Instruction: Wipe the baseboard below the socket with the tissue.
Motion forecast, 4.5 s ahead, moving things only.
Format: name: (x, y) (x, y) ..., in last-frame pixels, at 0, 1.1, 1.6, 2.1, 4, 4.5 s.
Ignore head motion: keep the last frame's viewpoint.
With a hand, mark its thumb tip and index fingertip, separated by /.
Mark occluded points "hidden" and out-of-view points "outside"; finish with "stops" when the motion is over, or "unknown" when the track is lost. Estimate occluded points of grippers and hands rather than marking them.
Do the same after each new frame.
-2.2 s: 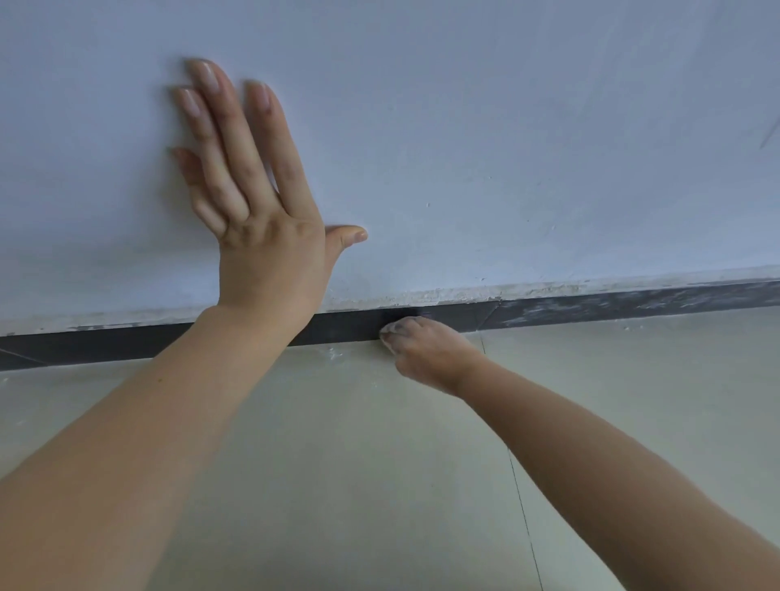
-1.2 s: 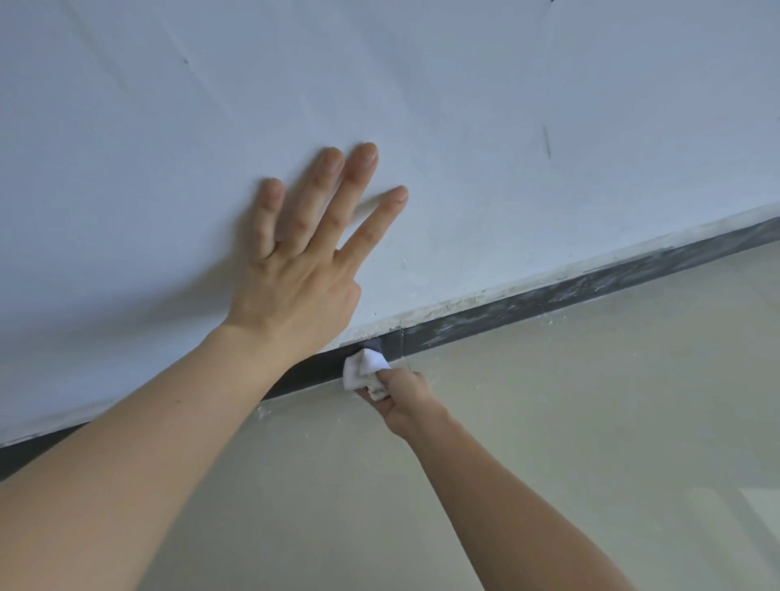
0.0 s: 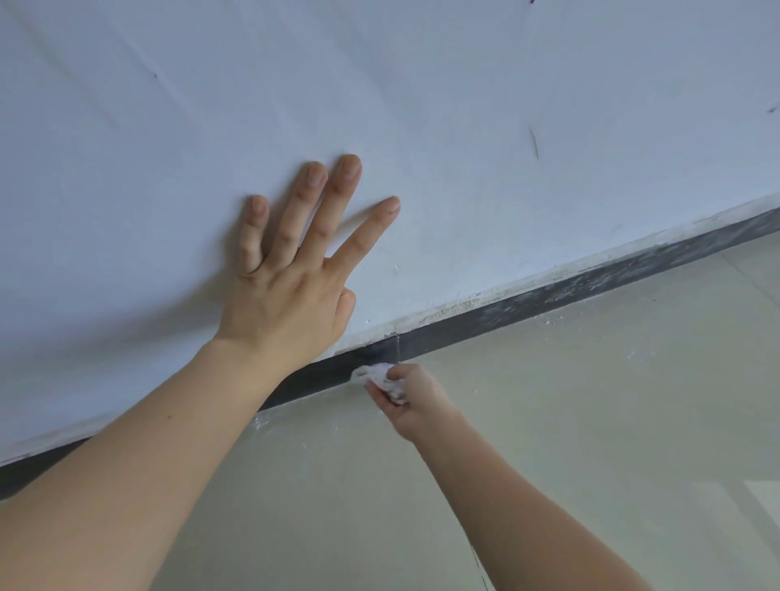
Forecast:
crumpled white tissue: (379, 379) (487, 336) (474, 337) (454, 335) (543, 331) (571, 296)
left hand: (320, 269)/(392, 192) (363, 280)/(456, 217) (463, 218)/(533, 154) (458, 215)/(535, 152) (628, 183)/(716, 126) (593, 189)/(675, 129)
right hand: (378, 379)/(371, 372) (483, 347)/(472, 327) (484, 330)/(490, 319) (456, 340)/(442, 332) (553, 323)/(549, 321) (575, 299)/(566, 284)

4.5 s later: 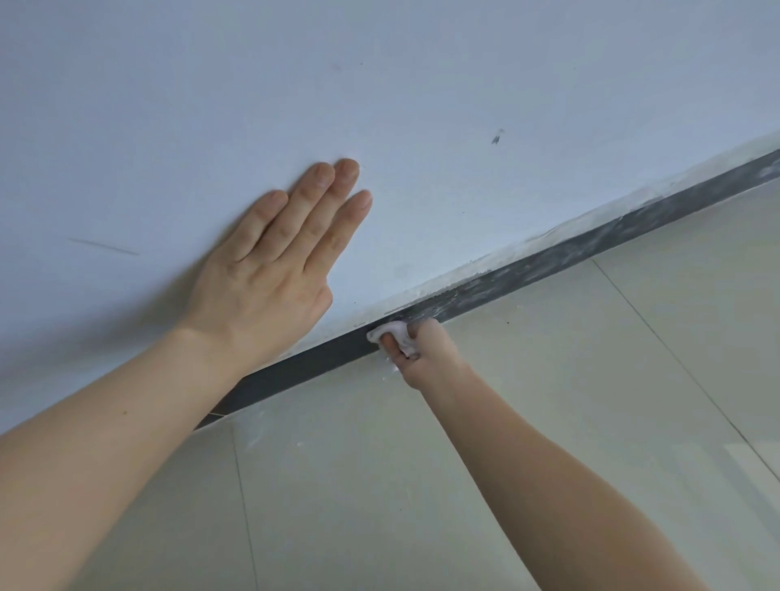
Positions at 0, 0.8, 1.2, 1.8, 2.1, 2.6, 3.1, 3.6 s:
crumpled white tissue: (394, 335) (445, 326) (431, 315) (388, 338) (368, 377) (432, 319) (317, 405) (286, 381)
left hand: (308, 250)/(359, 181) (316, 254)/(361, 178) (317, 256)/(364, 182) (317, 256)/(362, 183) (317, 257)/(362, 182) (315, 260)/(365, 182) (398, 210)/(482, 141) (312, 247)/(390, 197)
right hand: (397, 339)/(389, 322) (436, 323)/(428, 312) (429, 324)/(417, 310) (388, 353)/(375, 332) (353, 376)/(352, 368) (415, 325)/(413, 309) (329, 398)/(335, 391) (284, 399)/(274, 387)

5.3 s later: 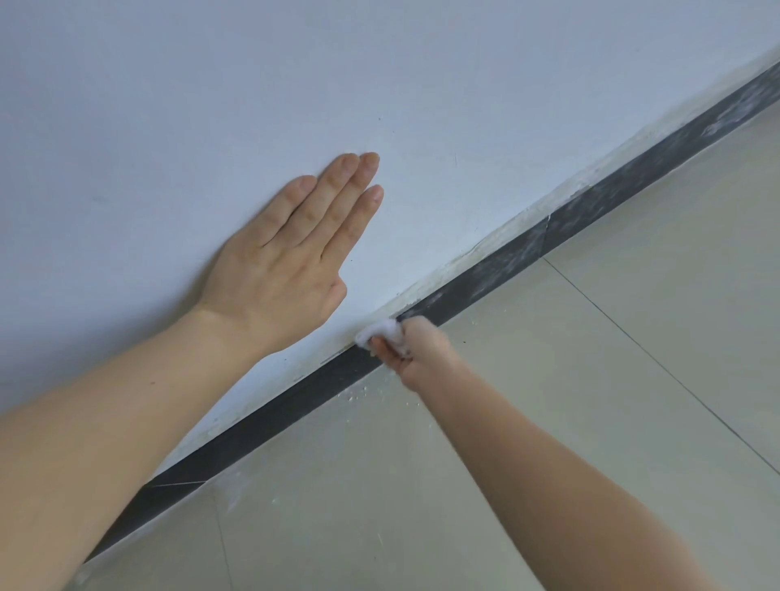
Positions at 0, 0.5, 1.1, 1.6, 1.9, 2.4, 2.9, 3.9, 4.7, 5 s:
crumpled white tissue: (384, 334) (404, 351) (400, 337) (358, 363) (436, 280) (434, 319) (483, 311) (566, 250) (426, 337) (505, 278)
left hand: (331, 244)/(379, 168) (334, 247)/(377, 167) (337, 249)/(380, 172) (336, 246)/(379, 168) (338, 245)/(379, 166) (420, 205)/(470, 130) (415, 206)/(463, 133) (425, 196)/(482, 114) (411, 211)/(458, 126) (408, 207)/(455, 129)
right hand: (369, 350)/(371, 337) (410, 350)/(391, 349) (386, 336)/(395, 336) (370, 356)/(372, 351) (444, 281)/(435, 278) (417, 316)/(424, 319) (493, 299)/(496, 296) (580, 240)/(574, 231) (444, 323)/(445, 320) (502, 285)/(489, 278)

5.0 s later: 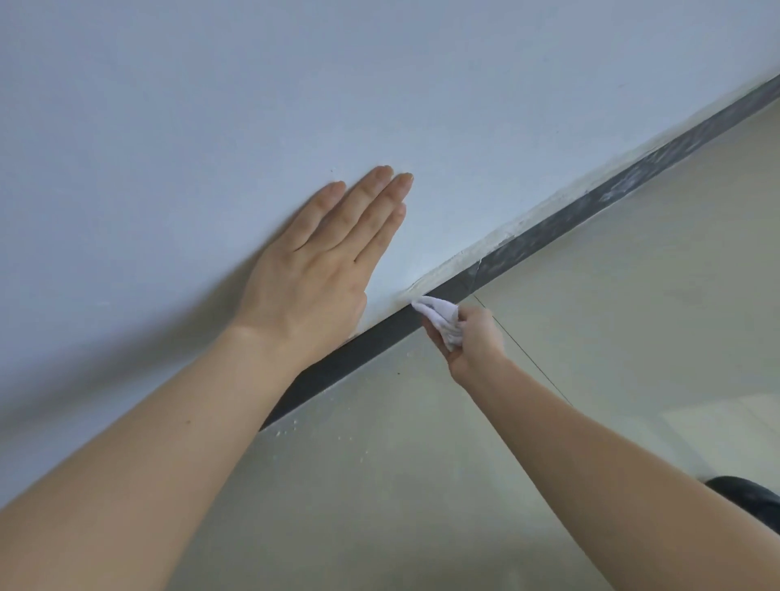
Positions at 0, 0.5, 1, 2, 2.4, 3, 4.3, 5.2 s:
crumpled white tissue: (440, 317) (451, 292) (467, 325) (514, 249) (495, 293) (527, 280) (549, 248) (454, 309)
left hand: (354, 255)/(404, 187) (373, 258)/(416, 181) (506, 156)/(554, 80) (494, 159)/(545, 89) (541, 155)/(602, 89) (551, 137)/(606, 73) (552, 141)/(608, 75) (548, 145)/(604, 79)
right hand: (438, 324)/(426, 315) (453, 278)/(454, 278) (483, 322)/(478, 320) (519, 266)/(500, 254) (491, 289)/(477, 297) (526, 266)/(517, 274) (558, 242)/(550, 241) (469, 302)/(454, 301)

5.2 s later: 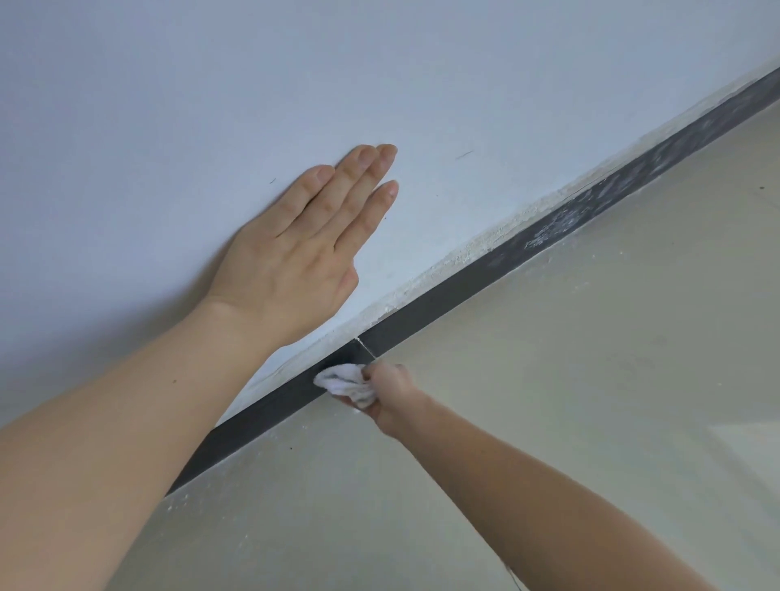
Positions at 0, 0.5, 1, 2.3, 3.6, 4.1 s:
crumpled white tissue: (345, 381) (430, 330) (442, 295) (470, 294) (492, 293) (573, 231)
left hand: (356, 241)/(400, 168) (365, 253)/(417, 169) (455, 199)/(517, 139) (556, 152)/(615, 92) (542, 159)/(617, 97) unknown
right hand: (357, 376)/(353, 368) (418, 322)/(425, 323) (453, 288)/(460, 280) (483, 273)/(482, 270) (501, 287)/(510, 279) (585, 231)/(589, 228)

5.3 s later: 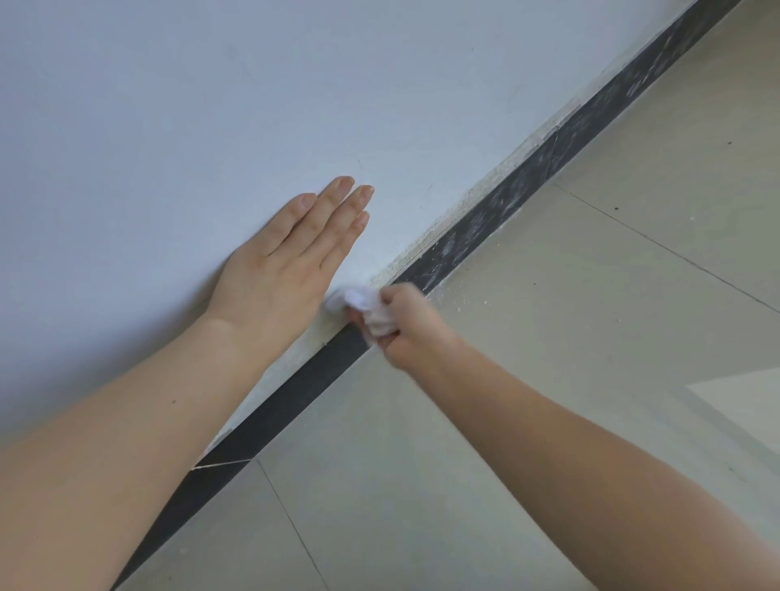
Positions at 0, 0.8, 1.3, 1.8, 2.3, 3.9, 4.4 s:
crumpled white tissue: (363, 306) (383, 333) (313, 392) (326, 429) (340, 366) (402, 278) (388, 304)
right hand: (372, 306)/(362, 302) (390, 341)/(374, 336) (326, 378)/(329, 377) (340, 417)/(329, 420) (349, 354)/(357, 353) (414, 267)/(424, 259) (396, 283)/(405, 288)

